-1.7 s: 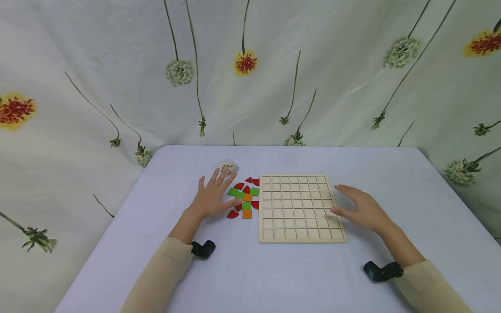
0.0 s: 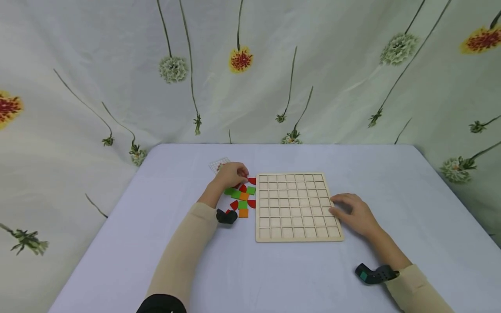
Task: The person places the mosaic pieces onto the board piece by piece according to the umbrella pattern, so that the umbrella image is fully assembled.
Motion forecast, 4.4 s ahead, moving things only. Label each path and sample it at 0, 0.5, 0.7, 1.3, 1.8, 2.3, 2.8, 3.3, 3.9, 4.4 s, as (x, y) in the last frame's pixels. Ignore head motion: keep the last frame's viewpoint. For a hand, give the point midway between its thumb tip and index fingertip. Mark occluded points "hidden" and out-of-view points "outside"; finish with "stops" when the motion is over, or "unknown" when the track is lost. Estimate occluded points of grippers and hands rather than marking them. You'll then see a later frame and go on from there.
red triangle mosaic piece: (245, 177) (248, 175) (254, 175) (273, 176) (282, 178) (289, 178) stops
left hand: (238, 177) (239, 172) (245, 172) (264, 174) (273, 175) (280, 175) (282, 175) (283, 176) (281, 176) (260, 173)

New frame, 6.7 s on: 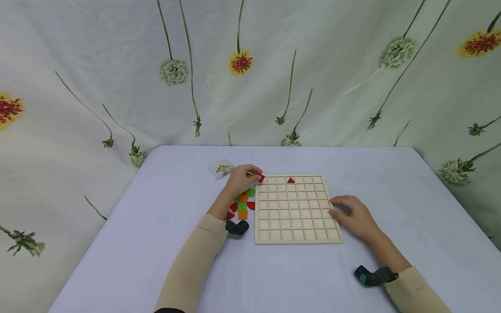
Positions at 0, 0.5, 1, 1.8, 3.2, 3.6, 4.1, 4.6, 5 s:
red quarter-circle mosaic piece: (261, 178) (271, 178) (279, 182) (282, 187) stops
left hand: (252, 174) (262, 174) (271, 176) (276, 182) (269, 182) (254, 182) (233, 183) (219, 188) (218, 192)

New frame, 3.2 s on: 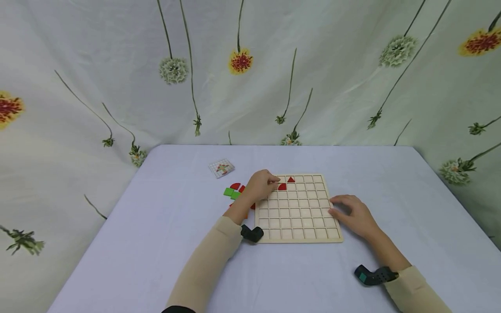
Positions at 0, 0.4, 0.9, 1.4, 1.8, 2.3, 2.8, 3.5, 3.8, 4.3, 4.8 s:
green square mosaic piece: (229, 192) (229, 192) (229, 192) (229, 192) (229, 192) (228, 192) (229, 189) (250, 187) (260, 187) (274, 187) (284, 187)
left hand: (269, 182) (254, 181) (233, 183) (219, 188) (218, 191) (216, 190) (218, 187) (239, 183) (249, 184) (263, 183) (274, 183)

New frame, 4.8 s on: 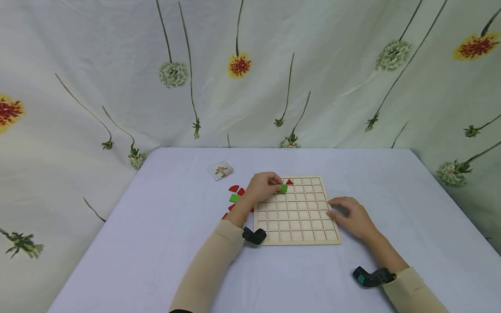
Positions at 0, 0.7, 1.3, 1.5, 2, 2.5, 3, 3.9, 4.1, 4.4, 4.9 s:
left hand: (272, 185) (280, 185) (280, 186) (280, 187) (280, 188) (280, 187) (281, 182) (264, 183) (251, 183) (241, 183) (226, 185)

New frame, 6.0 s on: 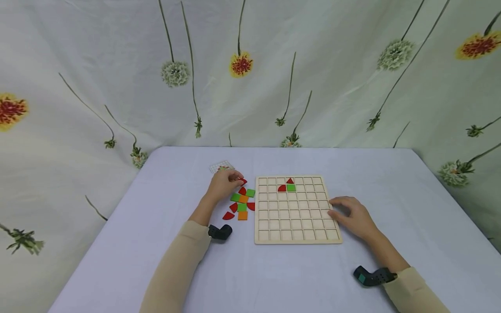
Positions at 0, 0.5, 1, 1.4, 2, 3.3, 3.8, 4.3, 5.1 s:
red quarter-circle mosaic piece: (243, 182) (259, 179) (277, 179) (284, 178) (298, 185) stops
left hand: (234, 181) (250, 178) (268, 177) (277, 176) (289, 180) (291, 185) (287, 183) (269, 181) (243, 188)

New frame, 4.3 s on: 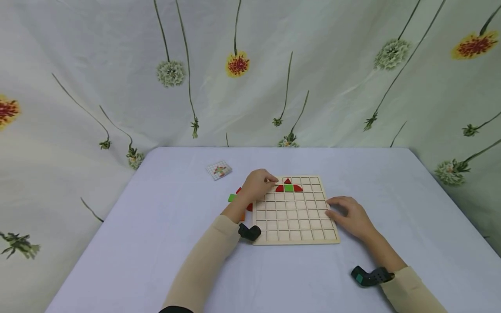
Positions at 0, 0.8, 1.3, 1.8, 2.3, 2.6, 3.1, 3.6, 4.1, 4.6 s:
red quarter-circle mosaic piece: (239, 190) (239, 190) (239, 190) (240, 192) (238, 190) (245, 189) (259, 193) (270, 195) stops
left hand: (267, 182) (240, 189) (229, 188) (232, 189) (229, 189) (235, 189) (249, 192) (260, 193) (266, 194) (262, 195)

